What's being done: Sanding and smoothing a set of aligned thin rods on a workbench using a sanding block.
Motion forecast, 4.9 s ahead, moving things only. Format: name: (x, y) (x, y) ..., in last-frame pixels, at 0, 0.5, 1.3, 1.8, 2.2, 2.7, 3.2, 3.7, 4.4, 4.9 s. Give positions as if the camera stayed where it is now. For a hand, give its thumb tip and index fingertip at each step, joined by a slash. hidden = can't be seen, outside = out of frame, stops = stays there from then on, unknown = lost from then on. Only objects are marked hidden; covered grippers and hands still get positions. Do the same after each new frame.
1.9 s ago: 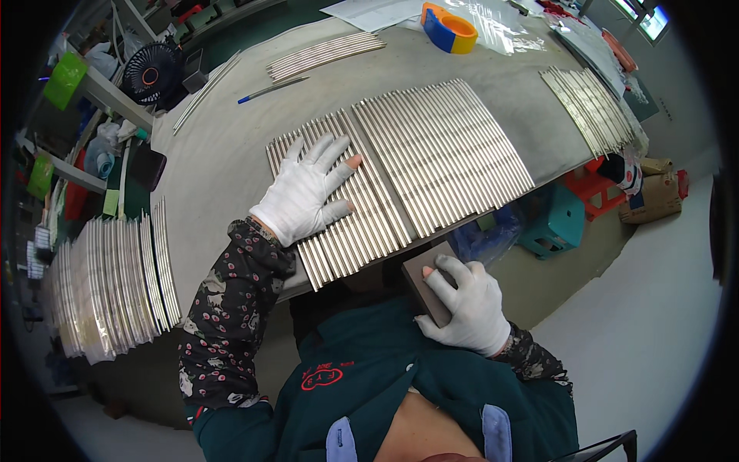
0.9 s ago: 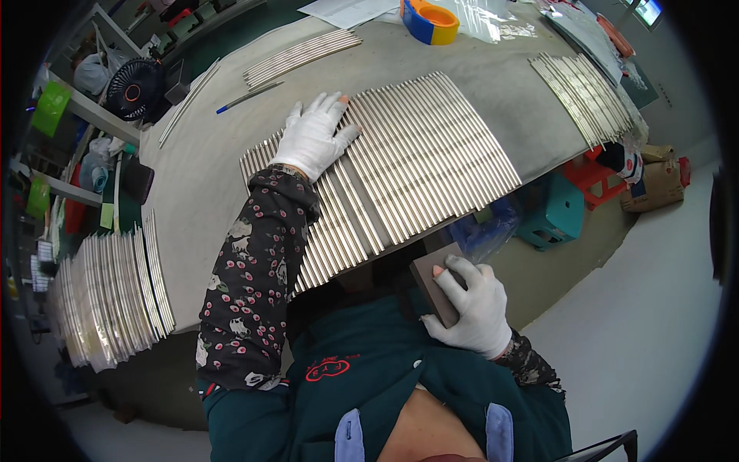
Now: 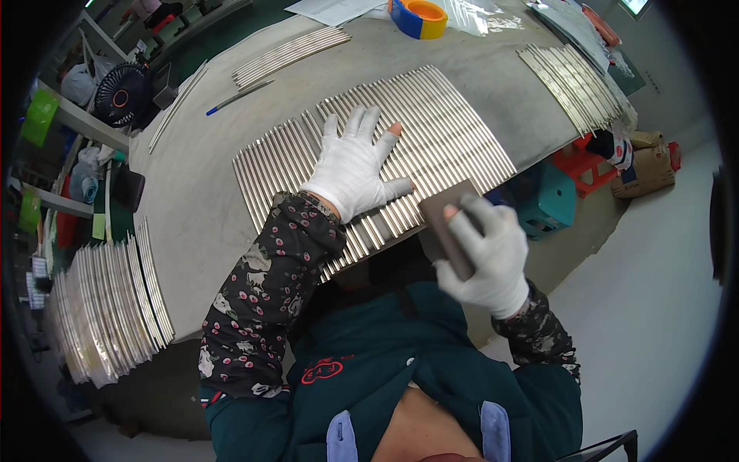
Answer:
brown sanding block: (457, 226) (508, 190) (483, 226) (503, 234) (519, 217) (532, 110) (527, 102) stops
set of aligned thin metal rods: (370, 165) (371, 163) (373, 160) (378, 158) (387, 153) (373, 153) (360, 169) (320, 196) (313, 198) (329, 190)
right hand: (458, 248)/(464, 207) (479, 220)/(492, 177) (466, 259)/(477, 215) (484, 267)/(495, 225) (504, 253)/(515, 210) (514, 142)/(530, 106) (384, 241)/(366, 172) (333, 250)/(310, 188) (359, 187)/(342, 128) (433, 132)/(431, 101)

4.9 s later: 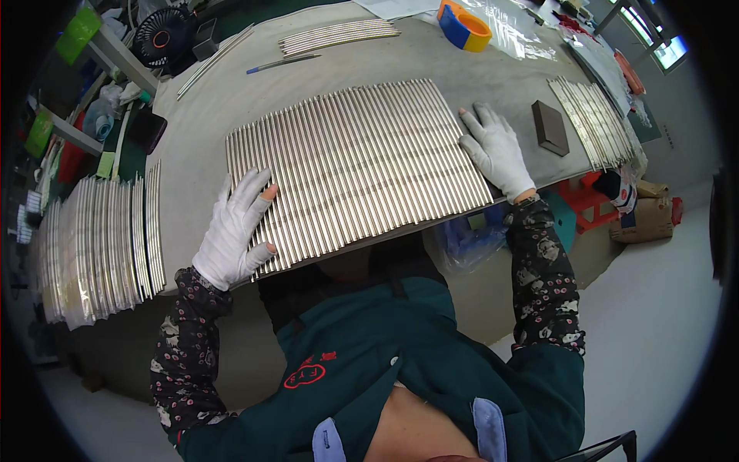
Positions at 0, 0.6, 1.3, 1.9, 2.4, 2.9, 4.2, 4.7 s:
set of aligned thin metal rods: (356, 170) (355, 168) (355, 171) (354, 171) (354, 170) (357, 168) (369, 155) (369, 155)
left hand: (281, 251)/(275, 183) (278, 250)/(273, 182) (282, 255)/(276, 183) (277, 256)/(272, 186) (278, 250)/(273, 184) (294, 241)/(297, 170) (477, 167)/(486, 159) (480, 174)/(481, 166)
right hand: (460, 139)/(463, 110) (458, 138)/(462, 110) (461, 141)/(464, 112) (464, 135)/(462, 115) (469, 134)/(467, 117) (440, 212)/(449, 178) (504, 208)/(512, 207) (530, 132)/(557, 119)

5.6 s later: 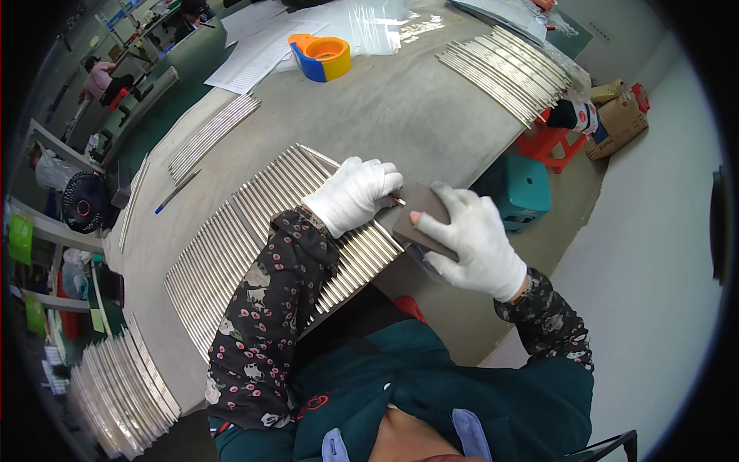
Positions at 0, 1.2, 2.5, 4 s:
brown sanding block: (432, 223) (432, 221) (448, 261) (444, 252)
set of aligned thin metal rods: (277, 245) (277, 245) (281, 260) (281, 256)
left hand: (385, 203)/(392, 194) (392, 206)/(392, 197) (331, 198)/(341, 165) (333, 201)/(336, 161)
right hand: (443, 235)/(433, 197) (442, 239)/(428, 204) (449, 290)/(437, 253) (441, 274)/(431, 233)

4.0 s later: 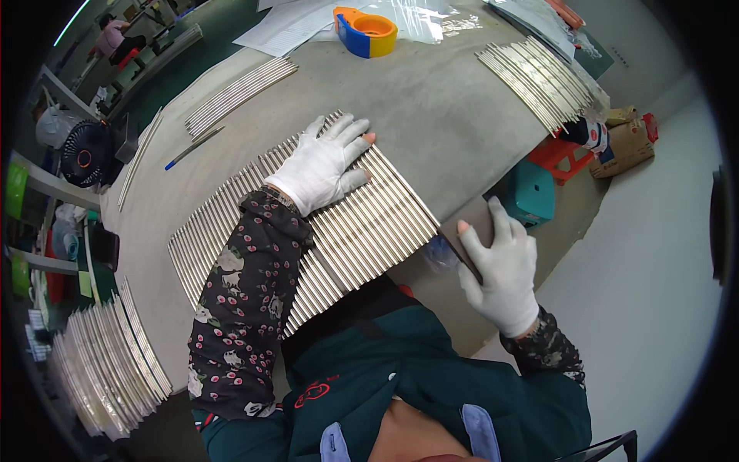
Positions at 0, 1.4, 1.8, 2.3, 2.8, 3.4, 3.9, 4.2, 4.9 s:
brown sanding block: (473, 238) (488, 238) (459, 219) (491, 248) (466, 232) (444, 196) (468, 250) (459, 251) (474, 247)
right hand: (464, 260)/(462, 219) (477, 269)/(480, 227) (448, 245)/(445, 201) (480, 276)/(480, 237) (461, 262)/(460, 221) (444, 233)/(440, 190) (465, 283)/(461, 240) (454, 284)/(449, 241) (467, 281)/(466, 236)

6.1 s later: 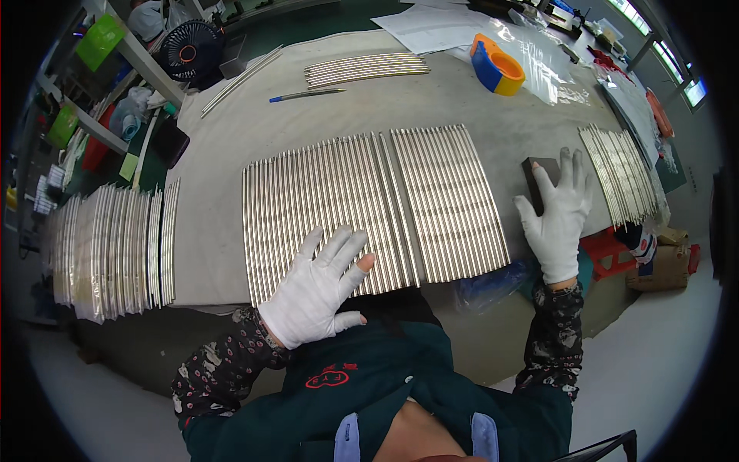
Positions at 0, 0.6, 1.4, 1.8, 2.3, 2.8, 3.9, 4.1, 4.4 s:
set of aligned thin metal rods: (372, 213) (369, 214) (334, 220) (336, 223) (333, 222) (334, 222) (337, 222) stops
left hand: (364, 324)/(381, 251) (398, 327)/(410, 257) (274, 316)/(273, 252) (271, 319)/(270, 254) (284, 324)/(277, 255) (392, 347)/(398, 272) (412, 347)/(434, 284) (403, 343)/(433, 280) (448, 265)/(477, 223)
right hand: (518, 200)/(539, 165) (452, 261)/(462, 203) (322, 319)/(309, 251) (473, 233)/(493, 175) (363, 335)/(349, 266) (417, 297)/(425, 231) (432, 297)/(445, 235) (485, 251)/(510, 194) (534, 195)/(563, 170)

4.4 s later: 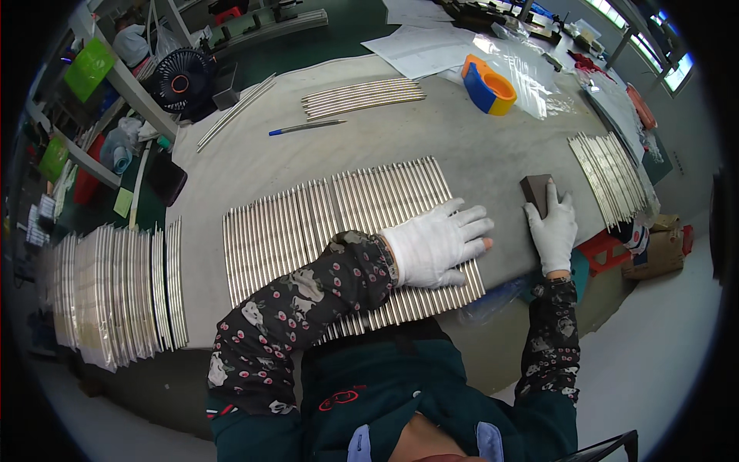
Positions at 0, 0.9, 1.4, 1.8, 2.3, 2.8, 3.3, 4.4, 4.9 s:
brown sanding block: (539, 198) (492, 167) (408, 173) (388, 172) (466, 157) (413, 159) (490, 155) (417, 158) (394, 154)
left hand: (458, 284)/(482, 242) (470, 279)/(487, 240) (462, 281)/(465, 248) (447, 220)/(470, 203) (471, 274)/(480, 245) (469, 271)/(477, 243) (425, 292)/(455, 236) (373, 307)/(402, 249) (316, 309)/(318, 254)
right hand: (530, 208)/(556, 181) (468, 175)/(475, 154) (430, 177)/(435, 149) (404, 188)/(406, 162) (441, 167)/(447, 150) (410, 183)/(410, 156) (484, 166)/(490, 141) (422, 168)/(427, 140) (394, 169)/(395, 137)

